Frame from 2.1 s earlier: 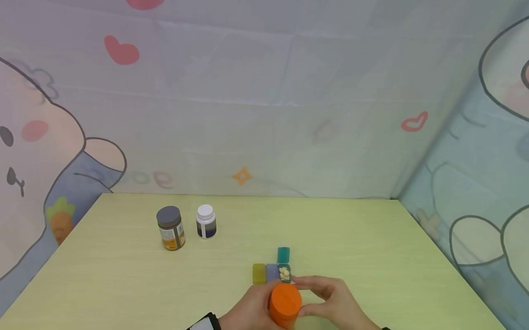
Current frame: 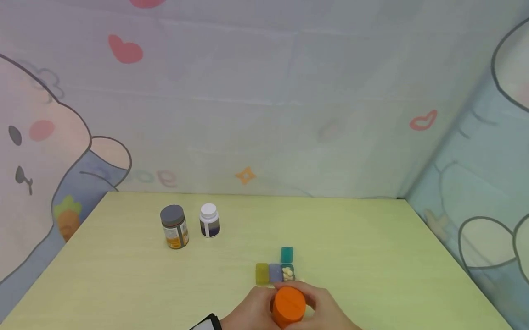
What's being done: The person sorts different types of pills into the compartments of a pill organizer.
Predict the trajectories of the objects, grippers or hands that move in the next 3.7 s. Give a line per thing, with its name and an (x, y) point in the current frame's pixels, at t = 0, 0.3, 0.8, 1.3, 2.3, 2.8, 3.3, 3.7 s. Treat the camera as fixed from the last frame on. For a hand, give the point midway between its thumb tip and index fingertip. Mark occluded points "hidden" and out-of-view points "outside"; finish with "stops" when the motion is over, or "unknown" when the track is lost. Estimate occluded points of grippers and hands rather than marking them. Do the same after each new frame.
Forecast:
right hand: (284, 291) (292, 288) (294, 288) (293, 288) (301, 229) (294, 249) (293, 264) (294, 264)

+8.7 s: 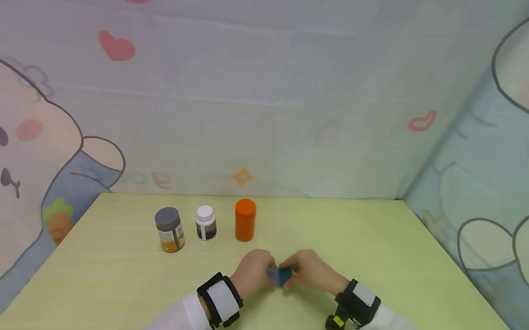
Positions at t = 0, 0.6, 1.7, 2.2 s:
left hand: (281, 270) (280, 271) (279, 246) (275, 218)

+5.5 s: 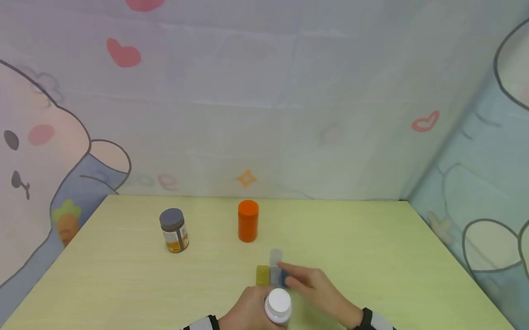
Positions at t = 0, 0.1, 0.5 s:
right hand: (287, 263) (284, 270) (273, 286)

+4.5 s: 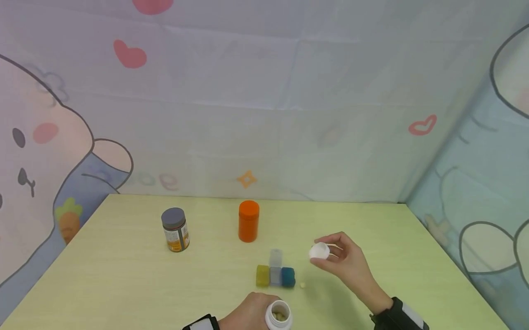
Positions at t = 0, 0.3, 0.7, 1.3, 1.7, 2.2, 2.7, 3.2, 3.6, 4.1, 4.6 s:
white pill bottle with dark label: (279, 317) (278, 317) (278, 317) (278, 317) (278, 317) (279, 316) (279, 317) (278, 274) (260, 246) (264, 265) (267, 268)
white bottle cap: (319, 252) (330, 257) (335, 274) (339, 286) stops
left hand: (295, 313) (294, 314) (294, 313) (295, 314) (295, 314) (292, 312) (293, 312) (293, 267) (272, 245) (273, 260) (273, 259)
right hand: (320, 244) (327, 248) (334, 265) (337, 277) (320, 244) (292, 255) (287, 267) stops

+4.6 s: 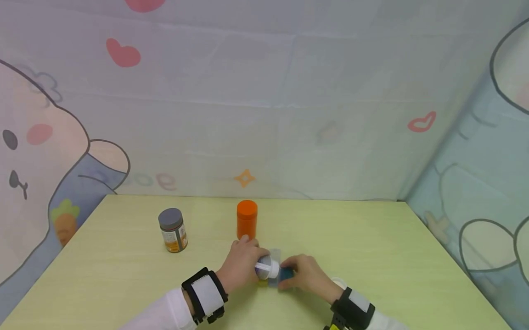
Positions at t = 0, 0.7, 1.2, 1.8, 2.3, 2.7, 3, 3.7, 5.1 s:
white pill bottle with dark label: (265, 268) (269, 269) (263, 266) (265, 248) (279, 296) (284, 316) stops
white bottle cap: (339, 282) (339, 282) (339, 282) (339, 282) (339, 282) (339, 282) (339, 282) (339, 282) (329, 269)
left hand: (272, 259) (273, 258) (270, 259) (277, 246) (289, 291) (296, 305) stops
right hand: (285, 267) (284, 268) (285, 268) (285, 269) (286, 267) (285, 268) (285, 267) (321, 256) (327, 262)

